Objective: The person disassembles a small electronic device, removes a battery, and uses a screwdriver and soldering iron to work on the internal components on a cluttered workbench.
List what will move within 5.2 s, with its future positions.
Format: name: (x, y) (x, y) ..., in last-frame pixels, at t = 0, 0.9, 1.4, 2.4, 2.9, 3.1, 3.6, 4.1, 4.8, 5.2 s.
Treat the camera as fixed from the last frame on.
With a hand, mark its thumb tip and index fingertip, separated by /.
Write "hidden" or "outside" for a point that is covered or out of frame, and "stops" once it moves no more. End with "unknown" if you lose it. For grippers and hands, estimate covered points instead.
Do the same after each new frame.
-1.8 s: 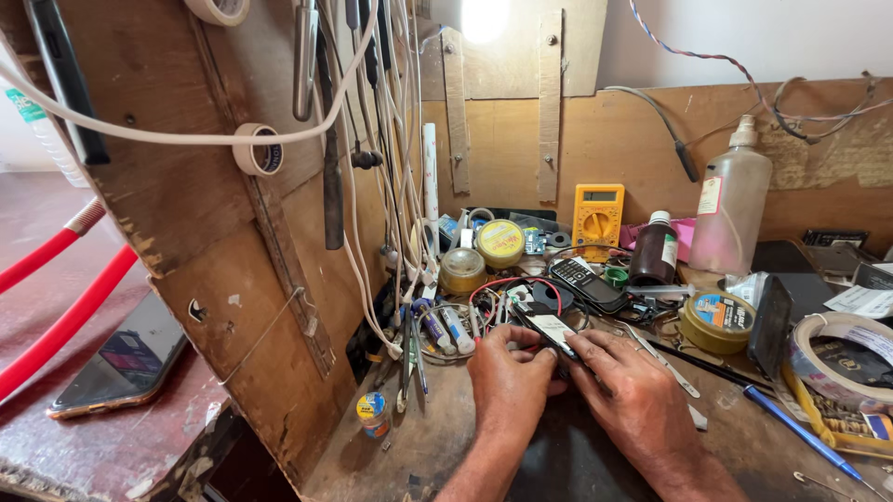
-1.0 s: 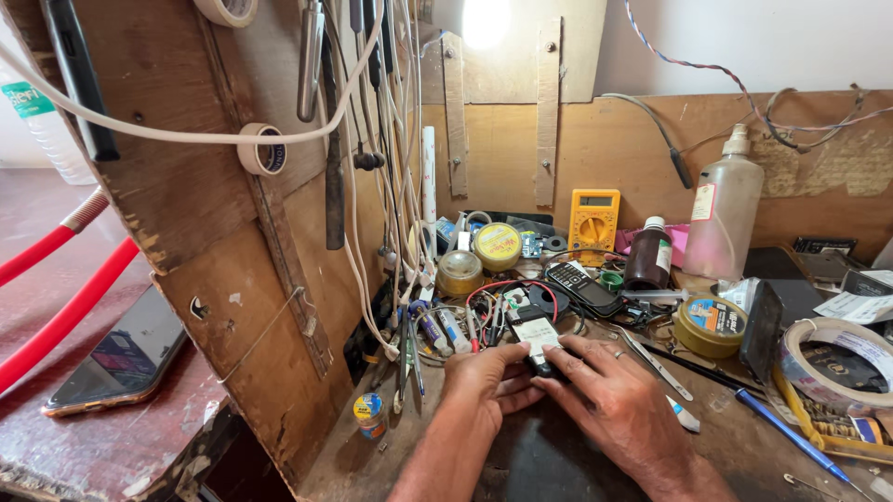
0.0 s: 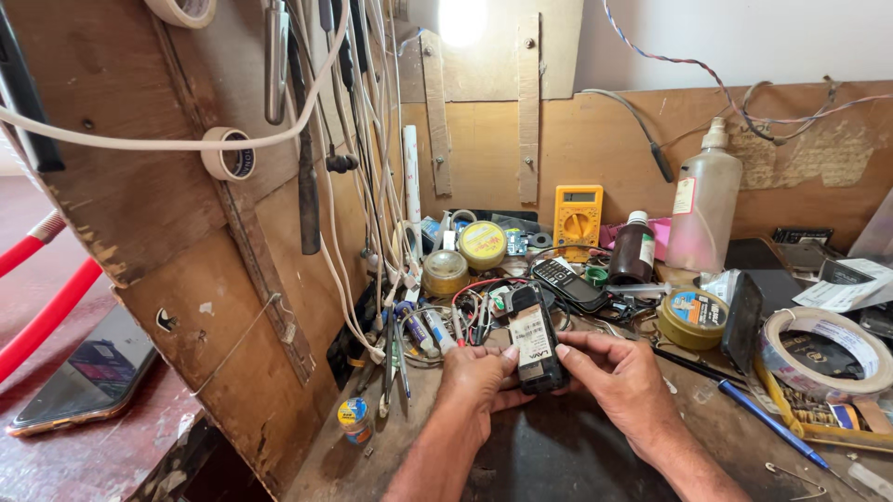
phone circuit board with screen: (533, 339) (528, 332) (522, 330) (511, 333) (481, 340) (472, 341) (468, 340) (461, 340) (437, 339) (442, 323)
black phone back housing: (533, 339) (528, 332) (519, 330) (509, 333) (478, 341) (470, 342) (464, 340) (457, 340) (435, 339) (439, 323)
flat metal pry tool: (663, 412) (663, 412) (663, 412) (663, 412) (571, 367) (567, 372) (487, 320) (454, 323) (427, 332) (429, 308)
left hand: (517, 350)/(519, 356) (550, 337)/(500, 335) (542, 341)/(526, 325) (531, 334)/(480, 286) (496, 344)/(439, 300) (489, 343)/(439, 301) (484, 342)/(431, 292) (477, 339)/(434, 293) (453, 339)/(418, 296) (465, 334)/(421, 288)
right hand: (564, 353)/(550, 341) (560, 358)/(558, 340) (551, 359)/(551, 337) (540, 352)/(549, 307) (581, 371)/(600, 366) (569, 377)/(595, 366) (501, 323)/(504, 307) (464, 319)/(467, 304) (444, 327)/(446, 313) (458, 312)/(467, 297)

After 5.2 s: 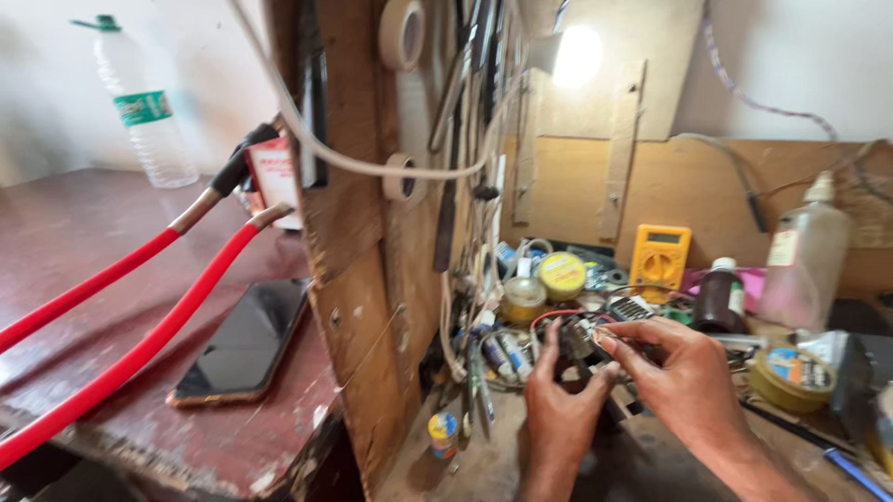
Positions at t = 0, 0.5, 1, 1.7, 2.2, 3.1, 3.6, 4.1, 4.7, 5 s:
phone circuit board with screen: (586, 351) (609, 365) (602, 363) (632, 372) (632, 384) (654, 430) (659, 438) (633, 442) (607, 443) (623, 447)
black phone front cover: hidden hidden hidden (634, 371) (652, 371) (709, 376) (673, 370) stops
black phone back housing: (583, 351) hidden hidden hidden hidden hidden (659, 438) (633, 442) (607, 443) (623, 447)
flat metal pry tool: (606, 337) (676, 392) (755, 453) stops
left hand: (616, 366)/(559, 315) (631, 366)/(577, 318) (637, 369)/(581, 318) (641, 367)/(636, 340) (632, 360)/(634, 349) (648, 444)/(666, 403) (656, 470)/(637, 386) (629, 475)/(597, 382) (611, 474)/(579, 383) (626, 482)/(594, 391)
right hand: (607, 343)/(611, 330) (683, 405)/(694, 392) (640, 399)/(641, 377) (693, 388)/(693, 381) (719, 383)/(715, 381) (780, 395)/(781, 404) (760, 400)/(768, 403) (678, 424)/(678, 405) (638, 445)/(627, 422) (682, 411)/(673, 388)

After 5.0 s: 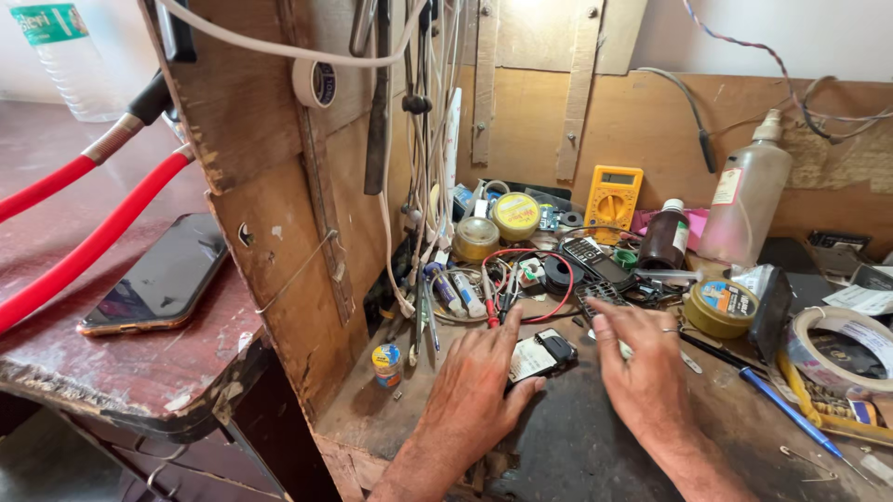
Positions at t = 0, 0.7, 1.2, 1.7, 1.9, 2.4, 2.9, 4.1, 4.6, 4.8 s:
phone circuit board with screen: (537, 356) (558, 339) (587, 342) (568, 349) (573, 341) (573, 340) (567, 333) (581, 300) (579, 300) (561, 302)
black phone back housing: (537, 356) (558, 339) (587, 342) (568, 349) (573, 341) (573, 340) (567, 333) hidden hidden hidden
left hand: (539, 387)/(513, 304) (571, 351)/(561, 312) (600, 367)/(578, 276) (549, 310)/(520, 283) (532, 323)/(527, 314) (550, 339)/(537, 324) (540, 329)/(540, 311) (536, 317)/(523, 251) (577, 314)/(580, 300) (548, 317)/(547, 297)
right hand: (597, 322)/(592, 302) (634, 316)/(635, 308) (609, 315)/(594, 316) (607, 320)/(595, 323) (613, 314)/(602, 316) (612, 313)/(601, 316) (611, 316)/(598, 311) (614, 332)/(610, 309) (604, 342)/(599, 314) (584, 359)/(595, 310)

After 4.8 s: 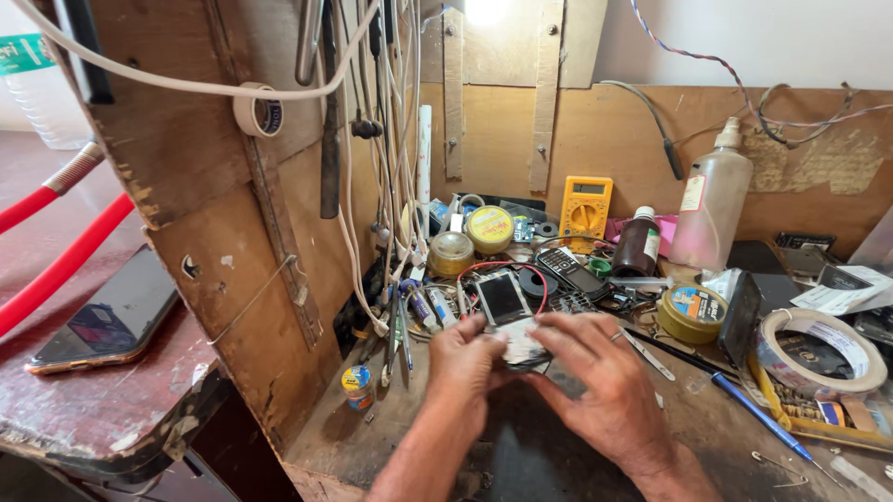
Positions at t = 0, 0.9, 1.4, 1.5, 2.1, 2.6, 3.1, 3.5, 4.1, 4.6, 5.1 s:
phone circuit board with screen: (512, 321) (528, 351) (531, 350) (530, 351) (530, 346) (531, 347) (537, 355) (545, 352) (553, 344) (563, 337) (559, 343)
black phone back housing: hidden (512, 399) (514, 401) (513, 400) (514, 394) (512, 396) (512, 397) (517, 392) (536, 387) stops
left hand: (504, 336)/(504, 315) (508, 352)/(511, 328) (510, 354)/(510, 332) (509, 354)/(510, 334) (507, 359)/(515, 329) (511, 358)/(516, 330) (512, 367)/(529, 337) (502, 364)/(518, 329) (495, 352)/(513, 326) (532, 378)/(520, 318) (524, 330)/(521, 320)
right hand: (531, 379)/(538, 330) (525, 369)/(570, 319) (534, 361)/(578, 320) (538, 349)/(570, 312) (608, 311)/(602, 301) (583, 319)/(588, 310) (571, 329)/(572, 313) (586, 323)/(583, 314) (602, 319)/(599, 311) (616, 317)/(610, 309) (610, 316)/(601, 307)

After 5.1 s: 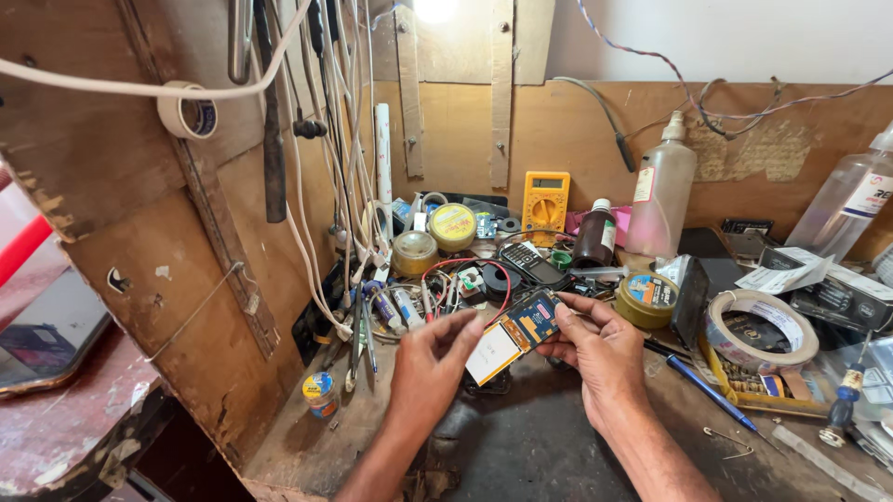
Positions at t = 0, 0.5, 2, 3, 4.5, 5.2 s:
phone circuit board with screen: (513, 337) (507, 343) (512, 348) (522, 349) (527, 313) (503, 323)
left hand: (478, 327)/(476, 316) (500, 313)/(501, 322) (507, 315)/(506, 312) (510, 319)/(508, 317) (514, 351)/(487, 277) (482, 364)/(456, 278)
right hand: (561, 308)/(553, 299) (551, 308)/(545, 299) (548, 305)/(534, 311) (543, 323)/(538, 316) (556, 312)/(555, 304) (536, 321)/(542, 306)

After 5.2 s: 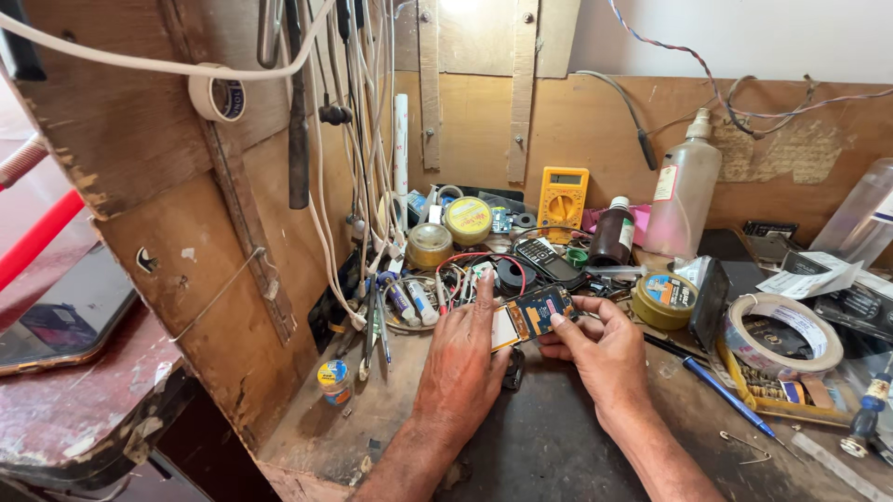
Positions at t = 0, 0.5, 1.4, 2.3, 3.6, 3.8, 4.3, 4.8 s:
phone circuit board with screen: (525, 317) (508, 313) (482, 304) (515, 332) (498, 329) (479, 300) (476, 292) (464, 284)
black phone back housing: (513, 370) (513, 370) (483, 366) hidden hidden (466, 366) stops
left hand: (502, 357)/(480, 269) (495, 346)/(455, 269) (485, 334)/(420, 270) (503, 363)/(465, 281) (482, 361)/(441, 270) (469, 332)/(416, 267) (465, 330)/(416, 278) (455, 323)/(410, 273)
right hand: (557, 316)/(563, 302) (550, 328)/(569, 305) (497, 384)/(508, 326) (603, 309)/(612, 303) (595, 313)/(603, 308) (587, 313)/(597, 309) (533, 338)/(540, 325) (472, 386)/(475, 366)

